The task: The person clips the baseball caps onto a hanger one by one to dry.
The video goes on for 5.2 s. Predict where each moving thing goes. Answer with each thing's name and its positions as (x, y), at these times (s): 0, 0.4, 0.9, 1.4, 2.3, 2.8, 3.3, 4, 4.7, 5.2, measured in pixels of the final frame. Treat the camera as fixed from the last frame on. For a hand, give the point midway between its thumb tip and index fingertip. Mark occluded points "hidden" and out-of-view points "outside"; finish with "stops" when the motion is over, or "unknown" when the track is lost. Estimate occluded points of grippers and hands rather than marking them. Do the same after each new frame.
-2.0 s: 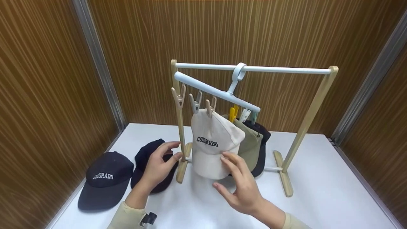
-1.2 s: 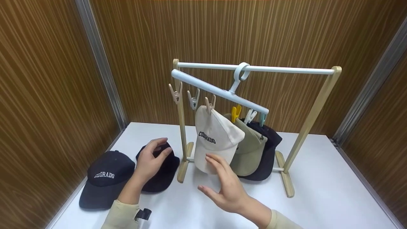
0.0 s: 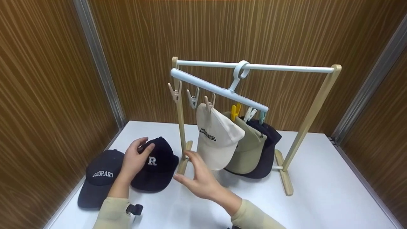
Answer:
black cap with white R: (155, 165) (155, 165) (155, 164) (154, 164) (157, 167) (157, 167) (157, 169) (159, 168) (161, 167) (164, 166)
right hand: (182, 162) (178, 159) (172, 156) stops

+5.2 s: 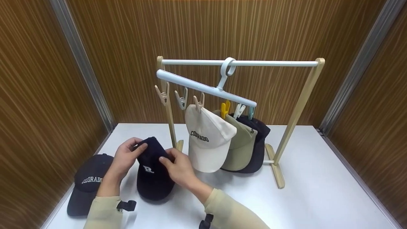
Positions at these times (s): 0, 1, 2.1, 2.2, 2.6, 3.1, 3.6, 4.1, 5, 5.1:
black cap with white R: (154, 169) (161, 164) (175, 158) (176, 157) (179, 154) (183, 151) stops
left hand: (151, 143) (159, 135) (168, 127) (169, 127) (172, 122) (175, 118) (175, 118) (175, 120) stops
right hand: (164, 155) (171, 151) (185, 144) (186, 143) (190, 139) (193, 133) (191, 121) (186, 105) (186, 100) (186, 99)

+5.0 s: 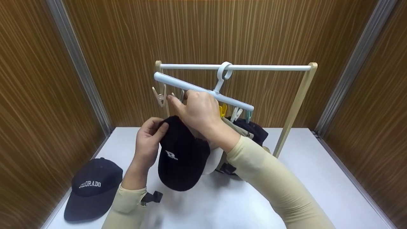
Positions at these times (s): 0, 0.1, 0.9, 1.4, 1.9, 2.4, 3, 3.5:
black cap with white R: (182, 153) (182, 154) (183, 153) (186, 152) (190, 151) (193, 152) (194, 151) (198, 154)
left hand: (172, 123) (172, 123) (173, 122) (174, 122) (176, 119) (178, 117) (180, 119) (181, 123)
right hand: (182, 102) (182, 101) (187, 102) (191, 104) (192, 105) (194, 107) (190, 110) (193, 115)

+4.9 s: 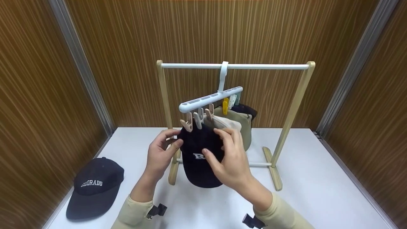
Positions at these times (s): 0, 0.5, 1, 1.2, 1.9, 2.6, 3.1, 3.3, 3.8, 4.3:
black cap with white R: (202, 155) (201, 154) (201, 152) (202, 152) (201, 146) stops
left hand: (186, 135) (183, 138) (182, 143) (181, 145) (165, 147) (139, 149) (112, 150) (99, 157) (85, 164) (78, 169)
right hand: (212, 138) (210, 147) (206, 157) (205, 160) (200, 167) (200, 173) (195, 177) (195, 181) (187, 184) (178, 186)

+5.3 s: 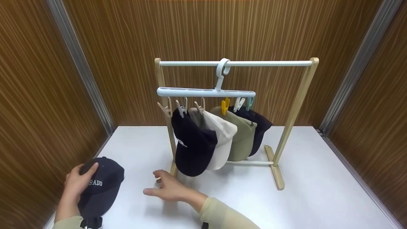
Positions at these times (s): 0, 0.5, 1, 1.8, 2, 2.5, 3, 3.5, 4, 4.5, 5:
navy COLORADO cap: (99, 187) (100, 176) (106, 176) (117, 175) (119, 175) (124, 176) (126, 176) (129, 175) (133, 176) (134, 176) (137, 175)
right hand: (153, 180) (148, 171) (149, 167) (149, 163) (150, 162) (150, 162) (153, 162) (153, 164) (155, 159) (153, 156) (153, 156)

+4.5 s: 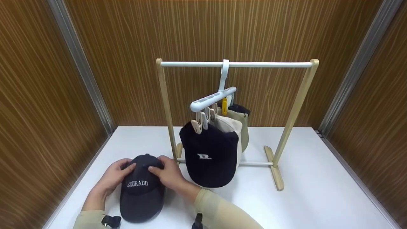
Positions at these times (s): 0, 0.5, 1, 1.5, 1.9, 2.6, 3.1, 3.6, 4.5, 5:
navy COLORADO cap: (142, 187) (146, 185) (150, 183) (155, 183) (159, 183) (169, 186) (178, 187) (185, 187) (203, 184) (212, 182)
left hand: (141, 162) (142, 160) (143, 159) (147, 159) (151, 158) (160, 160) (168, 160) (177, 161) (197, 161) (207, 158)
right hand: (154, 164) (156, 163) (158, 165) (163, 166) (168, 167) (181, 168) (193, 167) (202, 167) (224, 164) (234, 161)

